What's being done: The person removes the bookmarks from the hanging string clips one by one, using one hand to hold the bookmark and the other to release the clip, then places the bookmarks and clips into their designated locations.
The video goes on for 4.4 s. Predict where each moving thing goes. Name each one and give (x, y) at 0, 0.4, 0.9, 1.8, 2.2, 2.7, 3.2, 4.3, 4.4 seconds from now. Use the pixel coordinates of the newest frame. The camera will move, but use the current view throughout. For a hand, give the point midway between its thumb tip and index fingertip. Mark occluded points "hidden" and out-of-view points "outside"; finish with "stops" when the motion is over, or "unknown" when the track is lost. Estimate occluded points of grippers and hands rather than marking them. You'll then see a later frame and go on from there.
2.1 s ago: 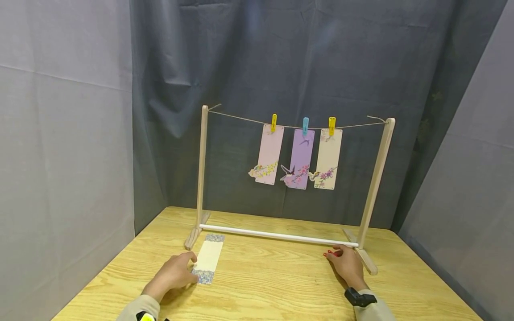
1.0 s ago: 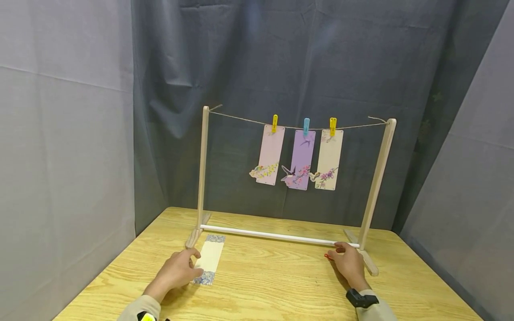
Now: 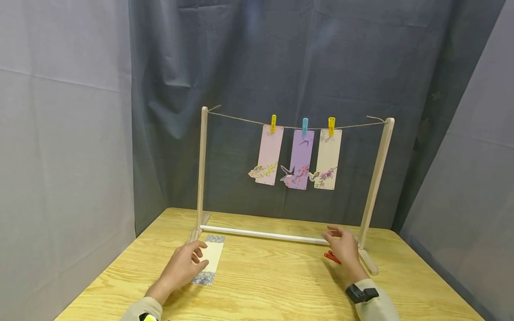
left hand: (218, 253) (220, 253) (220, 254) (228, 239) (234, 225) (234, 217) (243, 201) (253, 192) (254, 190)
right hand: (330, 227) (323, 224) (319, 221) (309, 207) (311, 201) (306, 195) (309, 175) (303, 161) (303, 159)

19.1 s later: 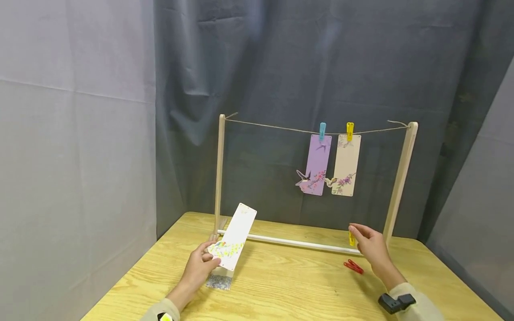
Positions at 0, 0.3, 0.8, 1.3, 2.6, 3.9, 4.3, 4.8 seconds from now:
pink bookmark with yellow flowers: (236, 237) (234, 243) (234, 249) (234, 255) (231, 264) stops
yellow clothespin: (352, 238) (361, 253) (372, 266) stops
left hand: (227, 246) (225, 251) (226, 255) (228, 260) (225, 270) stops
right hand: (355, 223) (364, 237) (374, 248) (375, 251) (374, 258) stops

